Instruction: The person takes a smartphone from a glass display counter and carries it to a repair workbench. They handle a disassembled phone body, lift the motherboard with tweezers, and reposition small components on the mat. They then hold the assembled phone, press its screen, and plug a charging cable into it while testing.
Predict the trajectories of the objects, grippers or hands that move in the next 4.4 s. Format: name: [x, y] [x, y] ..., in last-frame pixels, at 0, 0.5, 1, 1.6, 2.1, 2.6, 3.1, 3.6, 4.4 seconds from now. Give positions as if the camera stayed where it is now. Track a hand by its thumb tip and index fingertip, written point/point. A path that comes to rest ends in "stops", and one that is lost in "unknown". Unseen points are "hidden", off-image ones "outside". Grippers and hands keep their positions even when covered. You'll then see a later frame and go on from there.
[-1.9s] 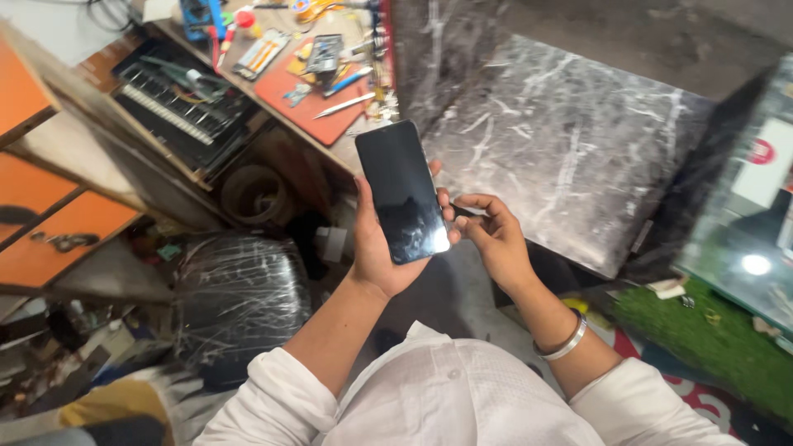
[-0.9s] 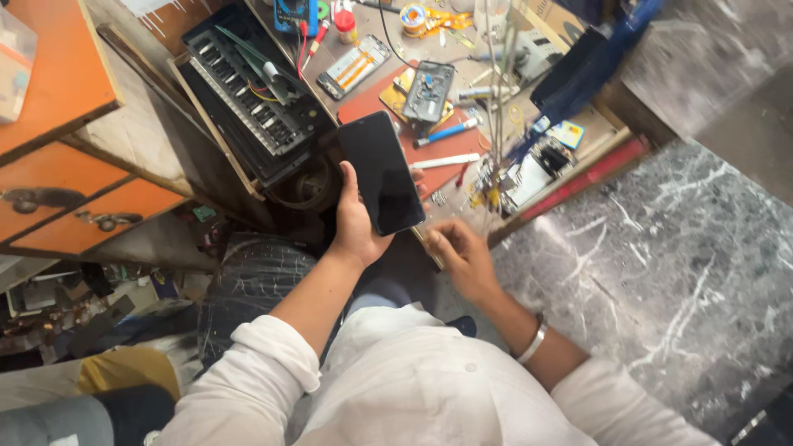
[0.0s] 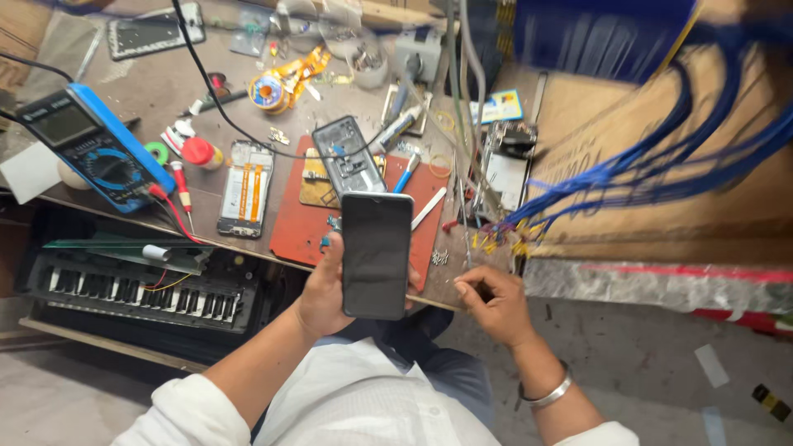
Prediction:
black smartphone: [375, 255] [303, 164] [324, 145] [335, 146] [338, 151] [332, 158] [320, 167] [348, 243] [307, 235]
white charging cable: hidden hidden hidden hidden [496, 278] [529, 276] [544, 327] [451, 338] [459, 326]
left hand: [325, 232]/[403, 249] [243, 171]/[333, 159] [266, 151]/[342, 137] [281, 151]/[352, 141] [286, 157]/[357, 151] [281, 163]/[353, 153] [270, 169]/[343, 162] [305, 216]/[360, 224] [311, 248]/[347, 230]
right hand: [460, 288]/[462, 287] [514, 230]/[513, 233] [598, 269]/[585, 264] [511, 244]/[534, 229] [523, 248]/[538, 247] [494, 309]/[510, 304] [601, 360]/[615, 351] [384, 330]/[378, 304] [366, 309]/[366, 288]

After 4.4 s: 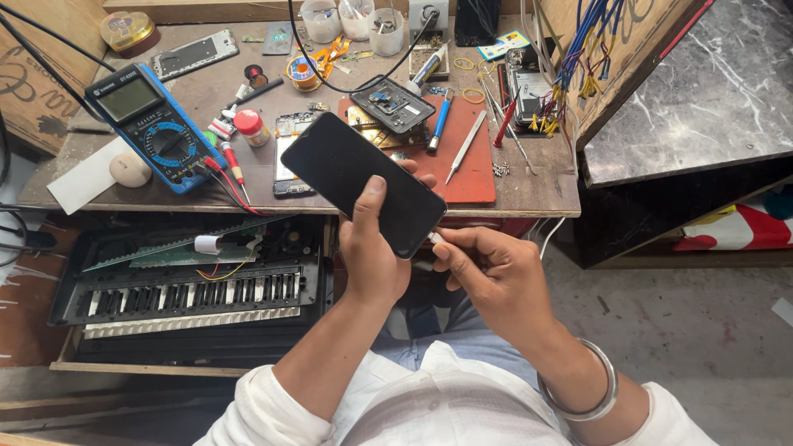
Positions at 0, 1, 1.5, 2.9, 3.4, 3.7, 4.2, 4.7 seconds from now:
black smartphone: [363, 183] [434, 190] [548, 194] [542, 118] [536, 119] stops
white charging cable: [549, 235] [502, 314] [580, 318] [569, 237] [566, 240] [557, 222] stops
left hand: [374, 181]/[404, 165] [453, 196]/[470, 189] [434, 189]/[459, 187] [365, 143]/[367, 142] [361, 151]/[363, 149] [357, 150]/[358, 148] [359, 155]/[360, 152] [364, 161]/[364, 155]
right hand: [441, 250]/[434, 232] [497, 229]/[473, 217] [588, 223]/[569, 224] [565, 151]/[587, 141] [557, 171]/[569, 161] [559, 192]/[565, 182] [445, 155]/[455, 132] [460, 150]/[470, 129]

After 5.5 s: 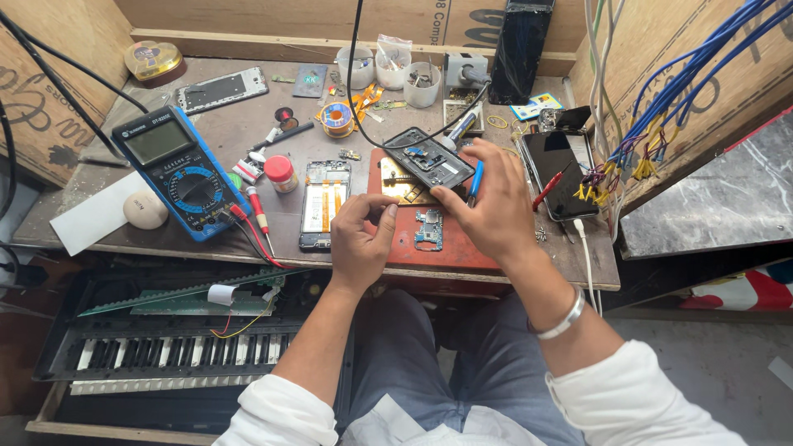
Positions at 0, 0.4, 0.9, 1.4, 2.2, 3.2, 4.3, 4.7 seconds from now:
black phone back housing: [428, 159] [426, 159] [423, 159] [419, 161] [366, 187] [326, 199] stops
left hand: [393, 207]/[394, 203] [393, 206]/[394, 203] [394, 207]/[394, 204] [394, 207]/[395, 203] [351, 202]/[338, 186] [320, 227]/[310, 213] [455, 253]/[427, 198] [437, 248]/[424, 189]
right hand: [438, 193]/[468, 150] [426, 187]/[457, 142] [431, 193]/[454, 152] [426, 199]/[448, 163] [375, 224]/[408, 175] [329, 231]/[360, 192] [500, 218]/[507, 222] [501, 220]/[508, 224]

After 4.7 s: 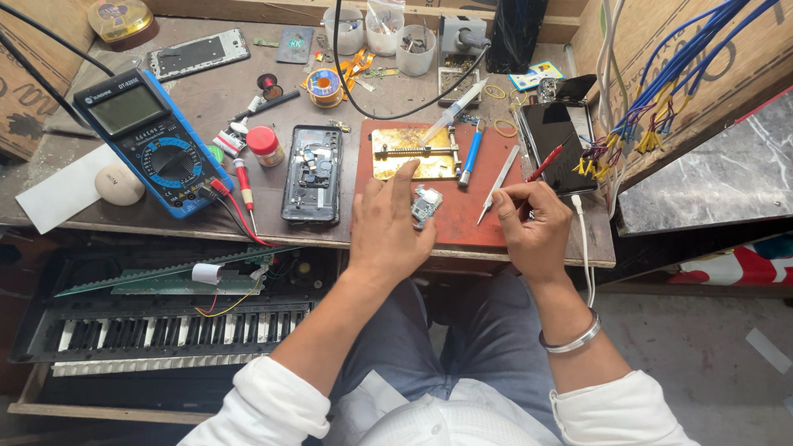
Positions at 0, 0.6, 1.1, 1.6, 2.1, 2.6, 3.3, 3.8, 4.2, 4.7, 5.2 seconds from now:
left hand: [429, 223]/[415, 161] [413, 221]/[413, 166] [411, 212]/[394, 156] [405, 209]/[388, 156] [406, 214]/[396, 169] [406, 209]/[396, 167] [407, 196]/[399, 155] [407, 198]/[398, 159] stops
right hand: [495, 193]/[502, 198] [495, 193]/[501, 199] [491, 194]/[498, 198] [481, 198]/[484, 192] [482, 193]/[485, 183] [471, 181]/[469, 168] [473, 177]/[472, 170] [471, 179]/[470, 174] [473, 182]/[470, 176] stops

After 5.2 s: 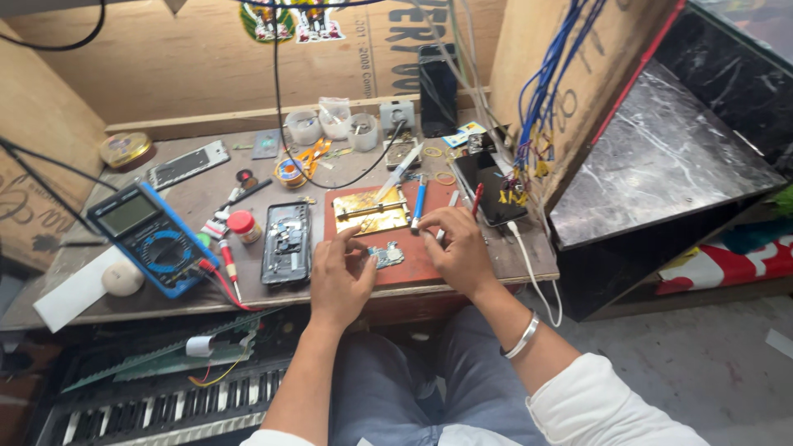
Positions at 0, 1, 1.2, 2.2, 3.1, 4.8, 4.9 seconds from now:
left hand: [373, 260]/[359, 229] [371, 260]/[358, 229] [371, 258]/[357, 228] [368, 258]/[354, 229] [363, 266]/[350, 242] unknown
right hand: [426, 235]/[423, 229] [426, 235]/[423, 229] [426, 234]/[422, 229] [421, 234]/[420, 229] [422, 243]/[419, 238] outside outside

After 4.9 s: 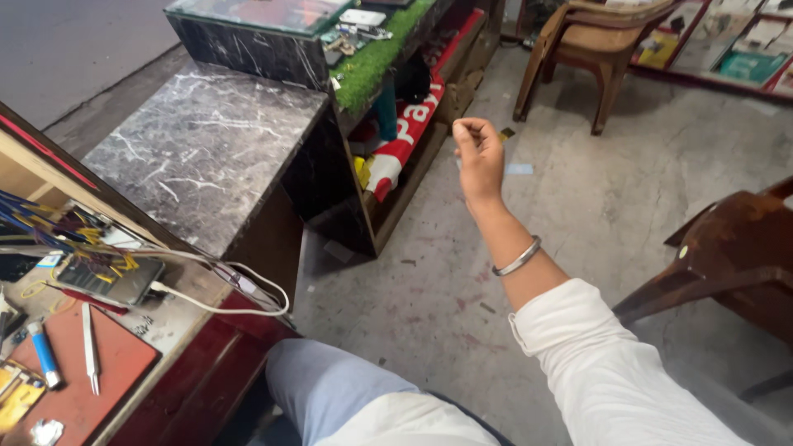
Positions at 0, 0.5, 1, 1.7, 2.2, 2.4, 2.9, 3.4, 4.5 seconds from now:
left hand: [60, 379]/[43, 374] [402, 298]/[399, 294] [519, 351]/[478, 392] [558, 321]/[551, 332] unknown
right hand: [459, 124]/[456, 123] [481, 232]/[457, 237] [527, 282]/[445, 338] [553, 269]/[492, 321] [410, 310]/[398, 346] [290, 316]/[302, 345] outside outside [403, 91]/[406, 113]

